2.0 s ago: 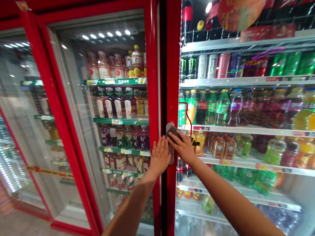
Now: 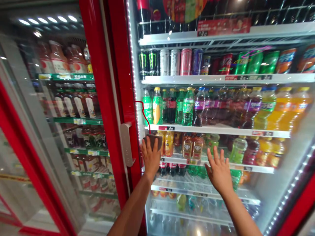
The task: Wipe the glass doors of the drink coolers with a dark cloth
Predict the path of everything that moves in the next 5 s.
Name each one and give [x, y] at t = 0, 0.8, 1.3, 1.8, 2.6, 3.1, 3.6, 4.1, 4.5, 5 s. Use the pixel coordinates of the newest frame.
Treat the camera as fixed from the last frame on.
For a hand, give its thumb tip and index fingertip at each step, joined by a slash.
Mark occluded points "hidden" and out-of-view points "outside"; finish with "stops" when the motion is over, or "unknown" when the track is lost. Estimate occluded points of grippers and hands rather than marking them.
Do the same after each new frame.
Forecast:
dark gray cleaning cloth pad: [154, 142] [190, 138] [198, 133] [211, 139] [221, 135] [233, 136] [253, 142] [268, 151] [292, 163] [304, 161]
left hand: [159, 148]/[157, 136] [192, 148]/[194, 136] [200, 144]/[206, 132] [210, 151]/[219, 139] [216, 144]/[229, 135] [228, 146]/[243, 136] [245, 151]/[266, 144] [256, 156]/[282, 153] [282, 164]/[308, 163] [296, 165]/outside
right hand: [207, 162]/[208, 149] [209, 161]/[210, 148] [221, 167]/[217, 152] [240, 166]/[244, 153] [244, 168]/[241, 151] [268, 177]/[268, 160] [283, 182]/[282, 162] [311, 181]/outside [312, 182]/outside outside

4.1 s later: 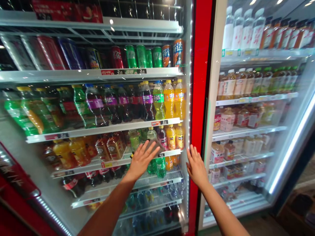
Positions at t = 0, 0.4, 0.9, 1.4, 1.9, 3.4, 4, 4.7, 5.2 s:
dark gray cleaning cloth pad: [154, 147] [174, 152] [182, 148] [180, 154] [183, 155] [155, 158] [143, 155] [117, 175] [101, 174]
left hand: [148, 154]/[160, 147] [169, 155]/[181, 150] [179, 153]/[189, 147] [181, 161]/[191, 156] [180, 161]/[191, 157] [155, 165]/[161, 157] [142, 163]/[145, 153] [119, 179]/[121, 166] [106, 180]/[104, 168]
right hand: [190, 163]/[187, 149] [194, 162]/[194, 148] [197, 163]/[194, 147] [200, 162]/[194, 148] [201, 170]/[195, 161] [179, 167]/[171, 153] [178, 168]/[172, 154] [157, 181]/[147, 168] [135, 174]/[123, 165]

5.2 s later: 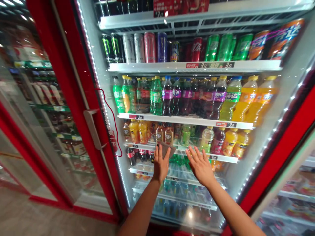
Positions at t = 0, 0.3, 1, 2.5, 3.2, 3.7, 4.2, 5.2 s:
dark gray cleaning cloth pad: [165, 151] [157, 148] [147, 152] [118, 150] [113, 154] [88, 122] [97, 149] [118, 157]
left hand: [166, 157]/[170, 148] [157, 155]/[162, 145] [147, 157]/[150, 148] [123, 154]/[116, 144] [108, 161]/[114, 150] [94, 127]/[86, 116] [102, 154]/[97, 144] [119, 164]/[120, 153]
right hand: [193, 161]/[185, 150] [188, 161]/[186, 151] [189, 162]/[186, 151] [163, 166]/[154, 156] [162, 168]/[154, 157] stops

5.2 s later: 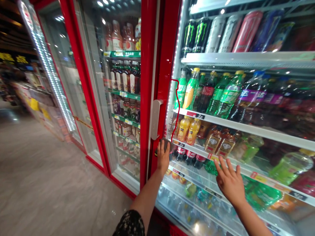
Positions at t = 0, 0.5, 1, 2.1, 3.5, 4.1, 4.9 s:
dark gray cleaning cloth pad: [166, 146] [166, 146] [168, 145] [221, 162] [250, 185] [256, 188] [246, 187]
left hand: [165, 153]/[168, 143] [172, 152]/[166, 141] [174, 153]/[168, 142] [219, 172]/[226, 158] [241, 186]/[253, 180] [247, 186]/[264, 185] [227, 180]/[242, 178]
right hand: [219, 175]/[216, 160] [219, 175]/[216, 160] [221, 174]/[214, 157] [274, 226]/[254, 201] [246, 206]/[251, 188] [246, 194]/[264, 188] [242, 196]/[243, 183]

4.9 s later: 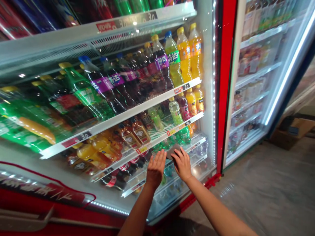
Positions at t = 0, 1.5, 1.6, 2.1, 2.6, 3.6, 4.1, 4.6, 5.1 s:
dark gray cleaning cloth pad: [174, 153] [201, 134] [205, 133] [214, 128] [214, 128] [216, 133] [209, 142] [206, 146] [202, 148]
left hand: [162, 164]/[166, 153] [184, 147]/[196, 138] [183, 146]/[195, 138] [187, 142]/[196, 136] [188, 142]/[196, 136] [188, 142]/[196, 136] [187, 143]/[196, 136] [185, 144]/[195, 138] [183, 154]/[193, 146]
right hand: [177, 162]/[170, 154] [201, 139]/[201, 132] [206, 136]/[206, 129] [213, 132]/[215, 124] [213, 132]/[215, 124] [217, 129]/[221, 123] [212, 140]/[215, 134] [209, 143]/[212, 138] [205, 146]/[207, 142]

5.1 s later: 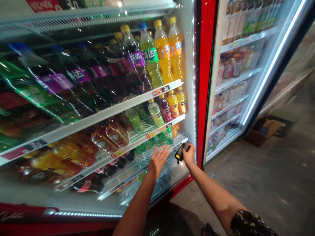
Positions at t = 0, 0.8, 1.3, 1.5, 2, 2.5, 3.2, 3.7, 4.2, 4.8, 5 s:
dark gray cleaning cloth pad: [182, 151] [164, 167] [155, 175] [151, 169] [141, 181] [128, 192] [128, 191] [123, 198] [113, 204] [89, 224] [91, 224]
left hand: [161, 159]/[171, 151] [119, 191]/[129, 182] [120, 190]/[131, 181] [121, 190]/[133, 180] [119, 194]/[131, 184] [76, 216]/[89, 203] [73, 216]/[91, 199] [78, 214]/[96, 196] [57, 226]/[75, 211] [48, 229]/[67, 217] [52, 227]/[67, 217]
right hand: [184, 150]/[186, 145] [165, 167]/[167, 160] [157, 175]/[157, 168] [151, 173]/[151, 166] [143, 182]/[143, 175] [131, 193]/[131, 186] [130, 194]/[128, 186] [126, 199]/[122, 192] [116, 206]/[116, 197] [92, 224]/[95, 215] [93, 225]/[97, 214]

